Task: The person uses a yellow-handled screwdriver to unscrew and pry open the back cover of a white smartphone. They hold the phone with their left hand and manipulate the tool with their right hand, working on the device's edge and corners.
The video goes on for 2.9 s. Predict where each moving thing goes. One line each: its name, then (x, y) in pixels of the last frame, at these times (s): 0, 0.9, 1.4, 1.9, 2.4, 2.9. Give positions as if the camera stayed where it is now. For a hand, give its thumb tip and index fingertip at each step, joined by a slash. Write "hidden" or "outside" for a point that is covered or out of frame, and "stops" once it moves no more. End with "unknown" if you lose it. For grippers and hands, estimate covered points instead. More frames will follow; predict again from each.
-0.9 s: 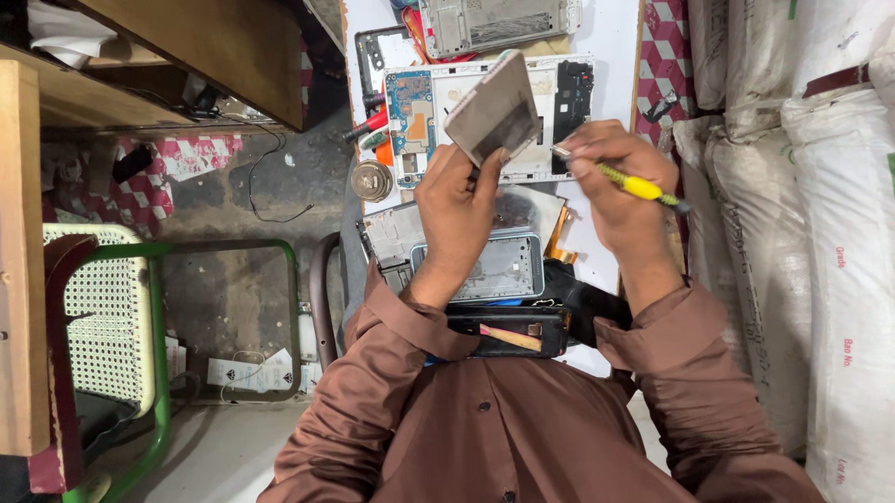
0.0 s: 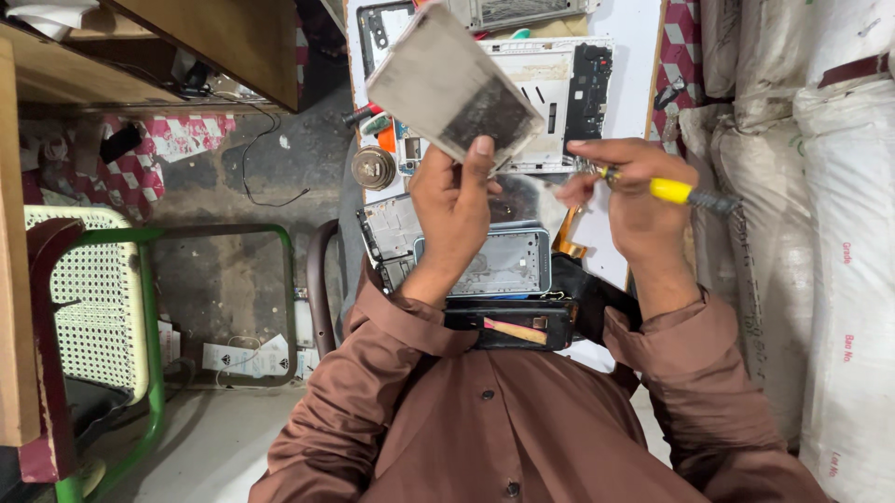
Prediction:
white smartphone: (454, 91) (440, 89) (460, 85) (502, 125) (506, 124) (485, 121)
yellow-handled screwdriver: (663, 189) (581, 200) (741, 145) (602, 212) (579, 212) (577, 205)
left hand: (482, 141)/(485, 142) (469, 139)/(477, 138) (483, 139)/(486, 134) (512, 150)/(497, 151) (514, 151)/(501, 132) (507, 146)/(499, 147)
right hand: (638, 172)/(579, 151) (543, 165)/(544, 163) (781, 141)/(733, 82) (550, 182)/(560, 165) (533, 188)/(538, 177) (532, 185)/(543, 175)

